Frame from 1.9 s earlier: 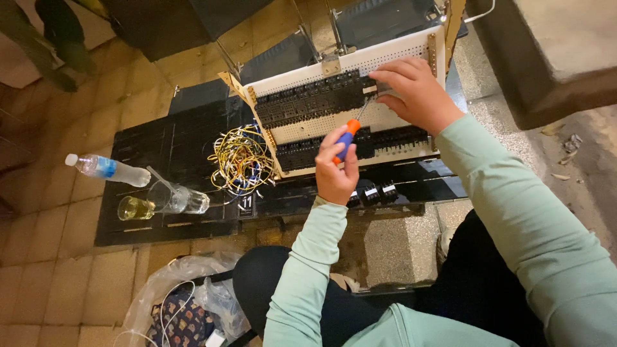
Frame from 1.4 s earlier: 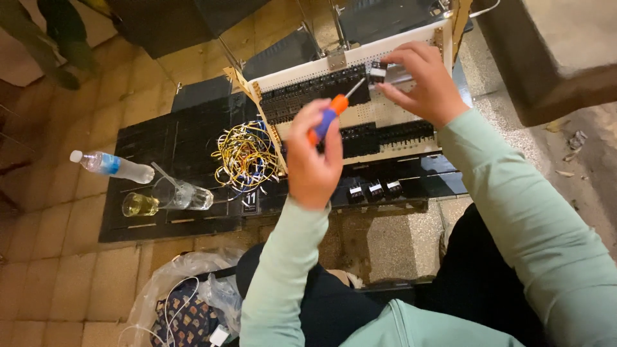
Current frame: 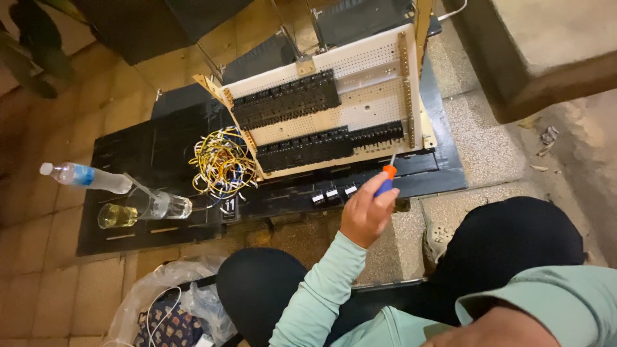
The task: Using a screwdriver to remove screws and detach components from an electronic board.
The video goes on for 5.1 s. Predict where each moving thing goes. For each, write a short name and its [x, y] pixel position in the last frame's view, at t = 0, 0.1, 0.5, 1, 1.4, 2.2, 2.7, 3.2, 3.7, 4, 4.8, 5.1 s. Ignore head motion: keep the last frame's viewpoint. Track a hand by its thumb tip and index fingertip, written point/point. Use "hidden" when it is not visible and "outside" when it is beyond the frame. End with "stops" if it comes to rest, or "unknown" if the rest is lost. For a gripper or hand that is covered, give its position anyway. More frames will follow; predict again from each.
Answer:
orange and blue screwdriver: [388, 174] [385, 172] [386, 174] [392, 158] [324, 194] [372, 176] [362, 162] [365, 177] [363, 174] [375, 158] [387, 171] [375, 179]
black ribbed terminal block: [395, 130] [395, 130] [395, 130] [398, 132] [397, 178] [382, 190] stops
black ribbed terminal block: [383, 133] [383, 133] [383, 133] [383, 133] [383, 133] [383, 133] [383, 133] [383, 133] [383, 133] [383, 133] [383, 133] [398, 139]
left hand: [393, 195]/[394, 191] [391, 192]/[392, 188] [391, 194]/[391, 192] [398, 160]/[393, 153] [329, 203]/[320, 208] [380, 192]/[373, 192] [368, 166]/[358, 161] [370, 187]/[361, 188] [367, 182]/[357, 182] [383, 164]/[373, 157] [397, 184]/[397, 180] [395, 148]/[389, 143]

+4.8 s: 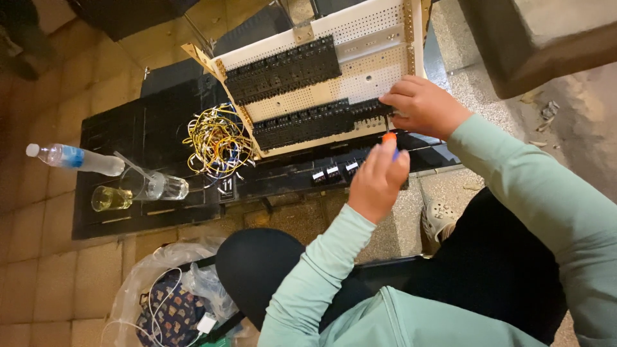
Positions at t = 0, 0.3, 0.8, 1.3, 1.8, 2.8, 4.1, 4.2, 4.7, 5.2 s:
orange and blue screwdriver: [389, 142] [377, 149] [356, 162] [366, 146] [367, 147] [336, 156] [328, 149] [308, 161] [324, 168] [330, 160]
black ribbed terminal block: [385, 107] [400, 110] [389, 96] [399, 152] stops
black ribbed terminal block: [370, 109] [370, 109] [370, 109] [370, 109] [371, 109] [426, 142] [418, 146] stops
black ribbed terminal block: [357, 112] [357, 112] [357, 112] [357, 112] [357, 112] [357, 112] [387, 98] [429, 115] [434, 139] hidden
left hand: [400, 155]/[400, 150] [399, 115]/[393, 109] [359, 173]/[349, 174] [374, 159]/[367, 159] [376, 164]/[372, 164] [340, 166]/[330, 165] [337, 159]/[325, 151] [313, 174]/[298, 169] [330, 181]/[317, 176] [338, 174]/[331, 173]
right hand: [391, 114]/[384, 100] [391, 117]/[385, 99] [396, 113]/[389, 92] [393, 135]/[389, 116] [378, 116]/[373, 104] [439, 151]/[424, 135] [402, 109]/[386, 90] [438, 123]/[419, 108] [437, 155]/[421, 123] [356, 128]/[338, 101]

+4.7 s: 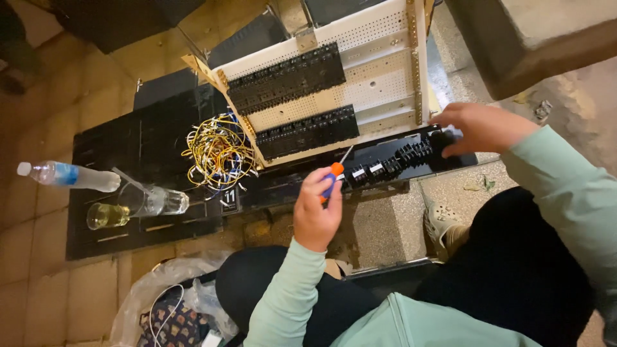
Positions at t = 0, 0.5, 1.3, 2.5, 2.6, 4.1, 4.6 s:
orange and blue screwdriver: [334, 173] [339, 164] [338, 156] [246, 194] [253, 189] stops
black ribbed terminal block: [441, 140] hidden hidden [427, 145] stops
left hand: [340, 185]/[327, 180] [347, 178]/[340, 177] [344, 161]/[334, 156] [248, 195]/[242, 201] [256, 192]/[251, 198] [255, 194]/[250, 201] [263, 194]/[259, 199]
right hand: [443, 156]/[426, 124] [361, 131]/[343, 104] [358, 129]/[345, 102] [278, 153]/[259, 136] stops

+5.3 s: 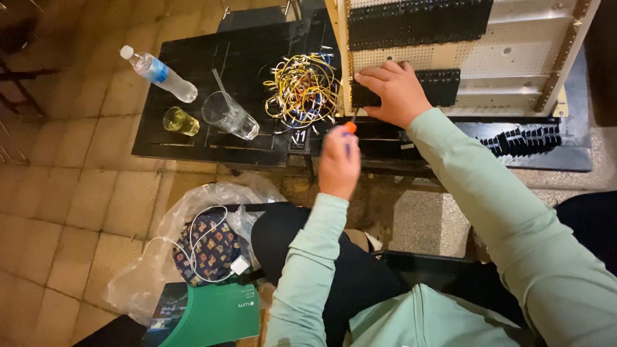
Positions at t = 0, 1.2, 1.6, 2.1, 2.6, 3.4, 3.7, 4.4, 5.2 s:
orange and blue screwdriver: [349, 130] [339, 123] [337, 117] [417, 139] [431, 136] [440, 124] [429, 117] [437, 123] [442, 128]
left hand: [352, 139]/[348, 129] [341, 128]/[333, 125] [340, 115]/[330, 111] [418, 153]/[414, 154] [432, 157]/[430, 152] [444, 139]/[437, 136] [433, 122]/[425, 117] [440, 138]/[434, 126] [444, 139]/[438, 128]
right hand: [366, 109]/[356, 76] [367, 110]/[355, 75] [366, 112]/[356, 77] [457, 106]/[454, 76] [455, 109]/[449, 72] [454, 109]/[448, 72] [455, 108]/[448, 71] [451, 110]/[446, 73] [457, 110]/[457, 71]

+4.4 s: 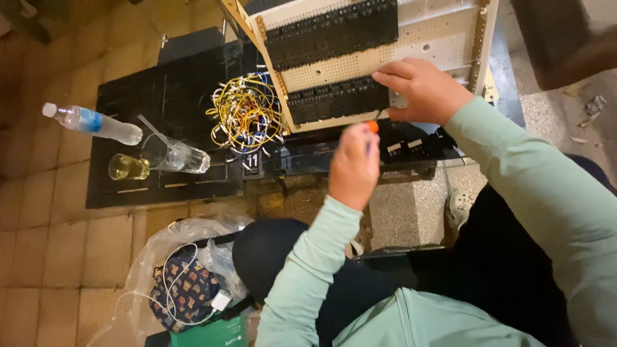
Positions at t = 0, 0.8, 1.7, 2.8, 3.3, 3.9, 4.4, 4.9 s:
orange and blue screwdriver: [371, 129] [375, 134] [382, 137] [210, 150] [337, 152] [366, 141] [344, 123] [227, 146]
black relay socket: [383, 93] [383, 93] [383, 93] [288, 154] [278, 160] stops
black relay socket: [369, 95] [369, 95] [369, 95] [369, 95] [369, 95] [369, 95] [371, 93] [297, 157]
left hand: [377, 143]/[369, 132] [380, 145]/[372, 135] [393, 158]/[391, 156] [205, 158]/[190, 168] [340, 158]/[333, 160] [373, 161]/[373, 156] [345, 125]/[335, 122] [222, 151]/[206, 160]
right hand: [388, 109]/[374, 75] [393, 109]/[382, 73] [388, 110]/[380, 73] [294, 168]/[288, 138] [377, 106]/[364, 89] [381, 105]/[364, 77] [380, 103]/[366, 73] [317, 174]/[304, 153]

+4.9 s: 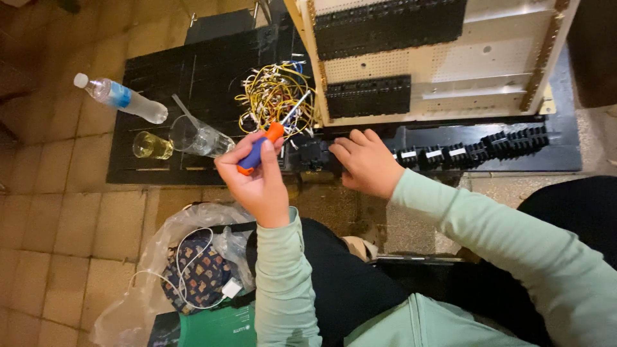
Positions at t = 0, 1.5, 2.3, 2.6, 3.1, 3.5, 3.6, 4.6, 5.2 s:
orange and blue screwdriver: [270, 138] [378, 121] [382, 121] [391, 131] [396, 145] [388, 119] [388, 124] [366, 150] [384, 146]
black relay socket: [403, 94] [403, 94] [403, 94] [403, 94] [403, 94] [407, 95] [411, 93] [334, 152] [334, 152]
left hand: [264, 142]/[246, 150] [381, 122]/[369, 118] [385, 122]/[375, 118] [395, 141]/[386, 135] [405, 167]/[401, 162] [393, 125]/[382, 120] [390, 129]/[377, 124] [369, 153]/[360, 157] [392, 167]/[391, 164]
right hand: [347, 173]/[337, 150] [405, 110]/[398, 82] [408, 113]/[400, 83] [408, 110]/[400, 83] [409, 110]/[401, 85] [413, 104]/[404, 75] [414, 101]/[405, 71] [400, 112]/[390, 87] [392, 113]/[388, 80]

